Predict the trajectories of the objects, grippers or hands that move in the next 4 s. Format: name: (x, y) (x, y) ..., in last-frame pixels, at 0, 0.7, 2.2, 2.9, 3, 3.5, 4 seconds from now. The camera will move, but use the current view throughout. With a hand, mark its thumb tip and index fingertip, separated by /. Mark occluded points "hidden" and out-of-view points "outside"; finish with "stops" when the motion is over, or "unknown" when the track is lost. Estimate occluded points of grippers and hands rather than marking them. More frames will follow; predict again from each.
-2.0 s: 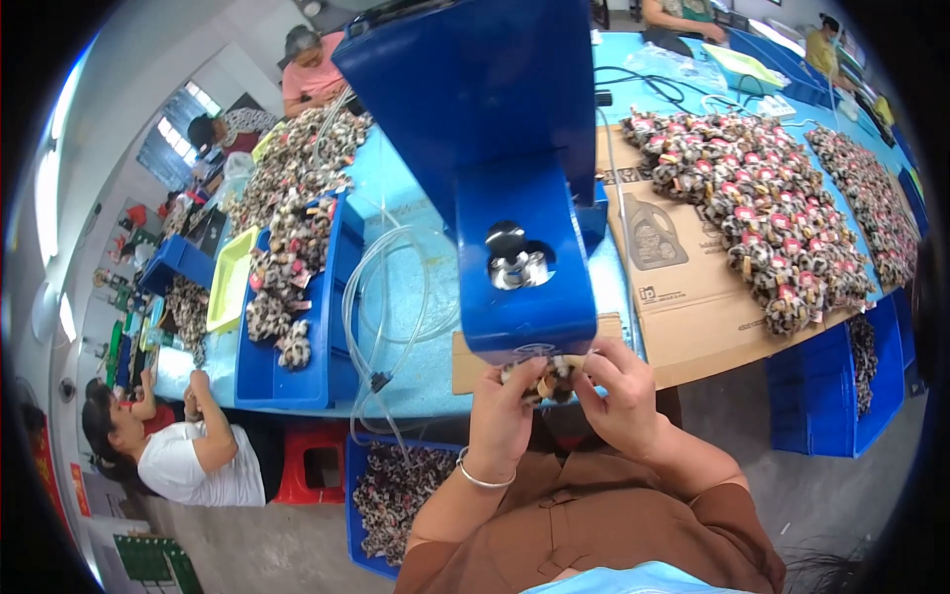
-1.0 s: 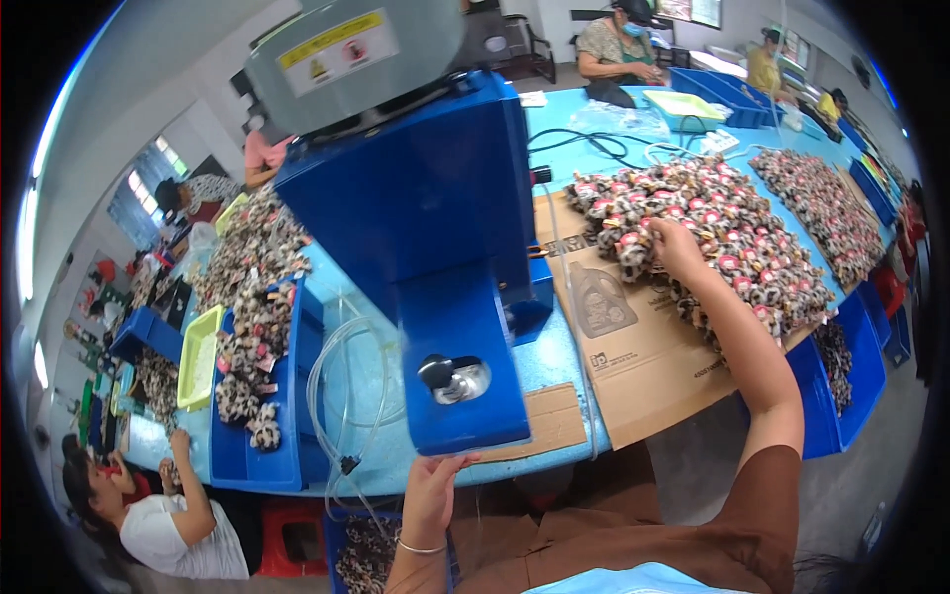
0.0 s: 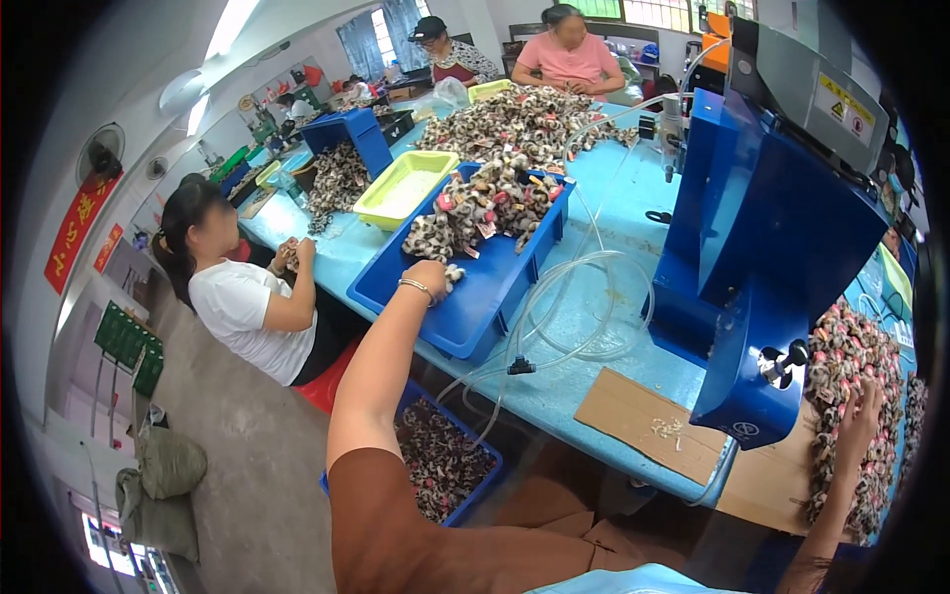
leopard-print plush toy: (447, 275) (627, 446) (642, 520) (680, 459) (684, 457) (692, 454) (698, 453)
left hand: (441, 296)/(435, 286) (577, 445)/(590, 439) (624, 531)/(626, 524) (669, 444)/(671, 448) (673, 441)/(673, 446) (674, 430)/(678, 429) (675, 431)/(680, 423)
right hand: (859, 396)/(866, 379) (604, 465)/(614, 450) (637, 513)/(634, 513) (664, 471)/(681, 458) (668, 467)/(686, 455) (670, 462)/(686, 454) (673, 460)/(693, 456)

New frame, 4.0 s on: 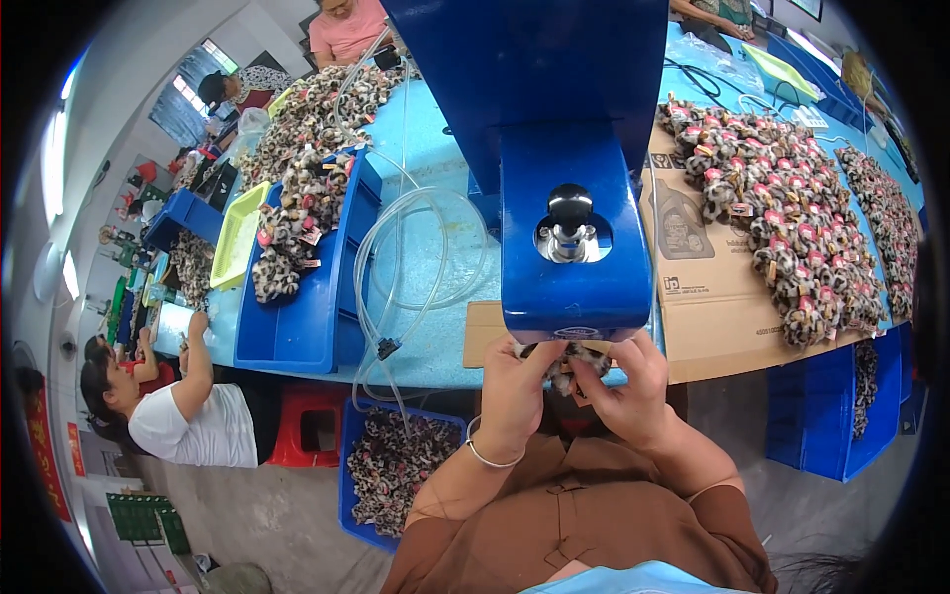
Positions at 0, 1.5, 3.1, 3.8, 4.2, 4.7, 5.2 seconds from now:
leopard-print plush toy: (572, 365) (575, 367) (621, 375) (721, 309) (779, 261) (758, 214) (730, 211)
left hand: (560, 338)/(561, 326) (548, 339)/(550, 318) (593, 375)/(603, 366) (674, 318)/(664, 304) (678, 305)/(680, 300) (629, 335)/(635, 329) (570, 358)/(576, 351)
right hand: (576, 368)/(594, 354) (569, 365)/(588, 356) (751, 190)/(741, 173) (695, 363)/(694, 347) (734, 305)/(734, 293) (739, 245)/(735, 234) (742, 239)/(736, 221)

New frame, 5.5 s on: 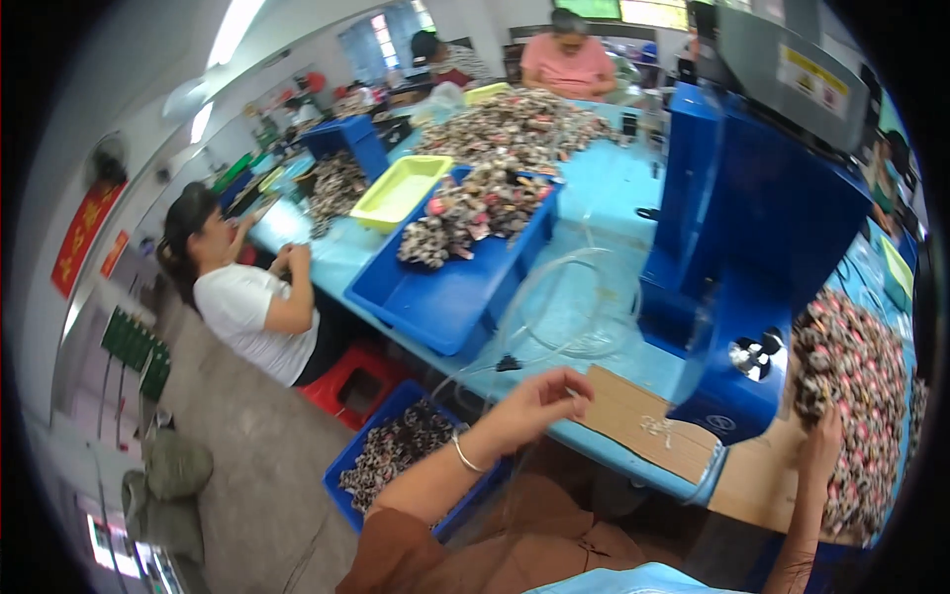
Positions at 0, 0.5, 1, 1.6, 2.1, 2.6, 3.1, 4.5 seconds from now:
leopard-print plush toy: hidden hidden hidden (453, 238) (588, 420) (613, 511) (612, 518) (651, 457)
left hand: (581, 402)/(586, 392) (473, 194)/(432, 183) (507, 201)/(498, 184) (450, 219)/(456, 221) (580, 420)/(598, 398) (621, 532)/(662, 477) (617, 522)/(623, 525) (651, 431)/(654, 436)
right hand: (821, 430)/(830, 403) (764, 465)/(773, 448) (751, 469)/(756, 458) (718, 468)/(721, 463) (610, 463)/(620, 460) (613, 509)/(623, 507) (641, 517)/(650, 522) (652, 462)/(669, 448)

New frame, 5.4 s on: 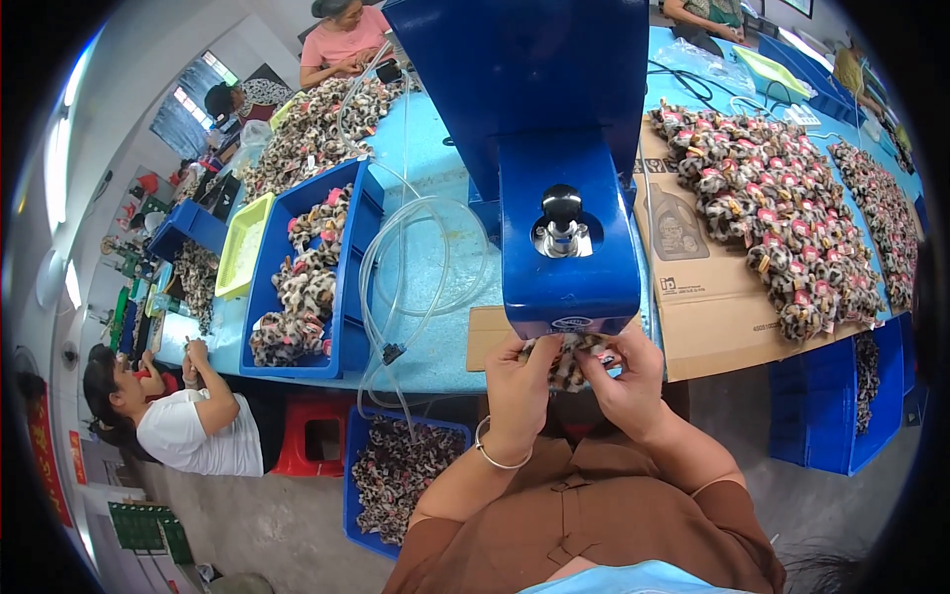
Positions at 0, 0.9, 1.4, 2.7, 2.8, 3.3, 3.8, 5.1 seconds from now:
leopard-print plush toy: (572, 362) (581, 357) (570, 362) (739, 238) (729, 235) (736, 246) stops
left hand: (556, 336)/(560, 331) (568, 320)/(574, 317) (547, 334)/(551, 329) (549, 378)/(560, 369) (539, 374)/(549, 366) (311, 297)/(305, 294) (300, 291)/(287, 282) (585, 461)/(590, 388)
right hand: (582, 359)/(595, 345) (591, 350)/(599, 334) (578, 356)/(591, 342) (754, 245)/(756, 226) (755, 249)/(757, 224) (773, 249)/(774, 225) (761, 286)/(763, 271) (567, 450)/(562, 437)

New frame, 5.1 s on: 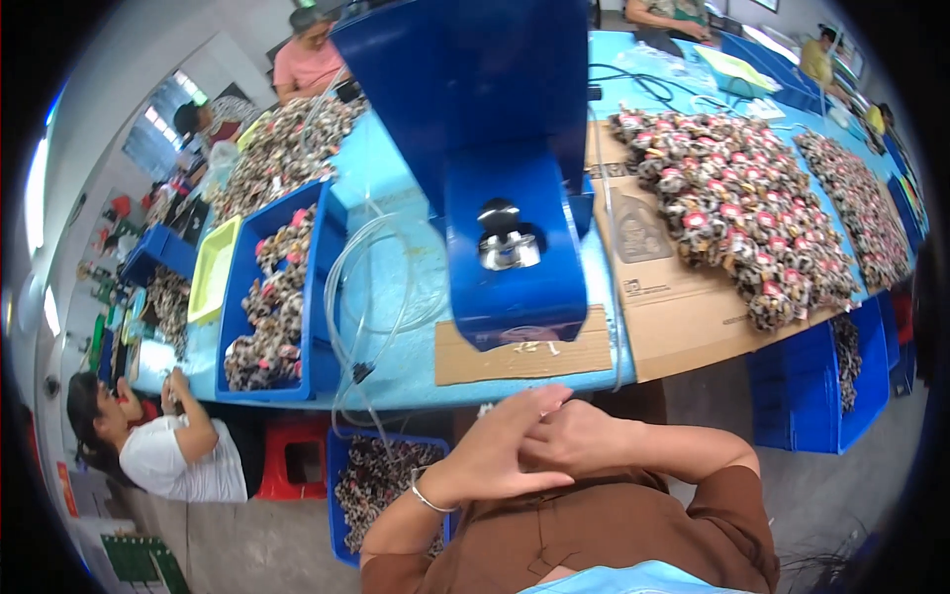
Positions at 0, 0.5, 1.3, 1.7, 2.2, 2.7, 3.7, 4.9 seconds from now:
leopard-print plush toy: hidden (545, 459) (554, 448) (536, 381) (533, 370) (533, 369) (548, 364) (549, 368)
left hand: (560, 466)/(559, 394) (556, 465)/(557, 450) (561, 444)/(567, 443) (534, 371)/(544, 364) (524, 350)/(528, 346) (521, 346)/(525, 339) (536, 340)/(537, 331) (540, 361)/(543, 349)
right hand: (542, 456)/(536, 444) (562, 456)/(581, 450) (573, 437)/(583, 426) (545, 395)/(546, 373) (548, 369)/(549, 353) (550, 363)/(548, 350) (561, 359)/(563, 345) (572, 373)/(577, 355)

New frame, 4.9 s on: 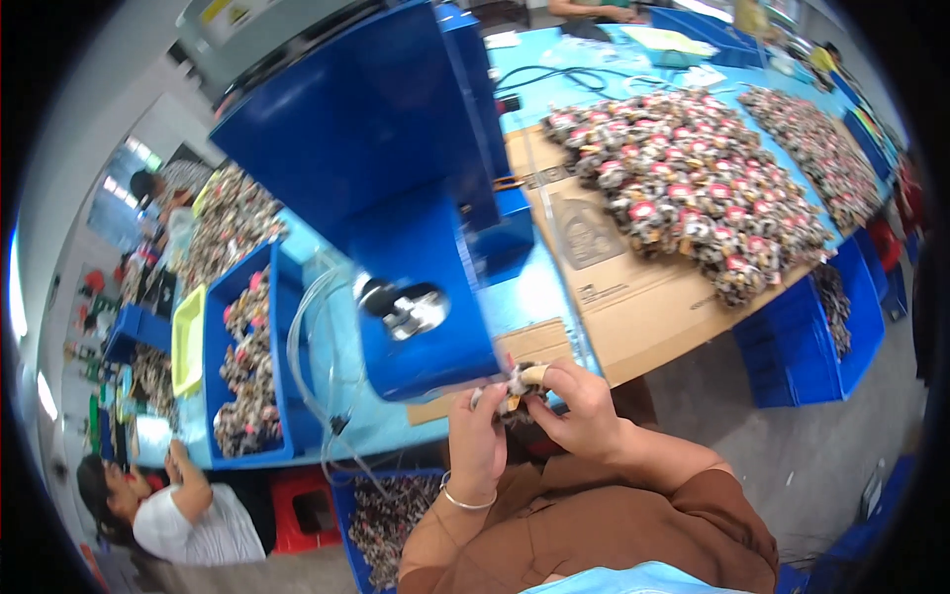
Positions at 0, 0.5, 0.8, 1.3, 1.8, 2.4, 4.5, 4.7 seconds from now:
leopard-print plush toy: (515, 394) (688, 259) (674, 255) (677, 256) stops
leopard-print plush toy: hidden hidden hidden hidden (222, 429) (225, 420) (488, 422) (491, 418)
left hand: (504, 389)/(505, 376) (547, 405)/(552, 379) (530, 408)/(537, 389) (507, 413)/(517, 401) (428, 419)/(437, 406) (266, 395)/(251, 407) (503, 410)/(509, 394) (499, 400)/(505, 387)
right hand: (538, 396)/(537, 379) (700, 272)/(703, 254) (692, 270)/(691, 250) (701, 264)/(695, 244) (717, 265)/(718, 236) (715, 258)/(708, 234) (518, 433)/(511, 404) (525, 413)/(519, 392)

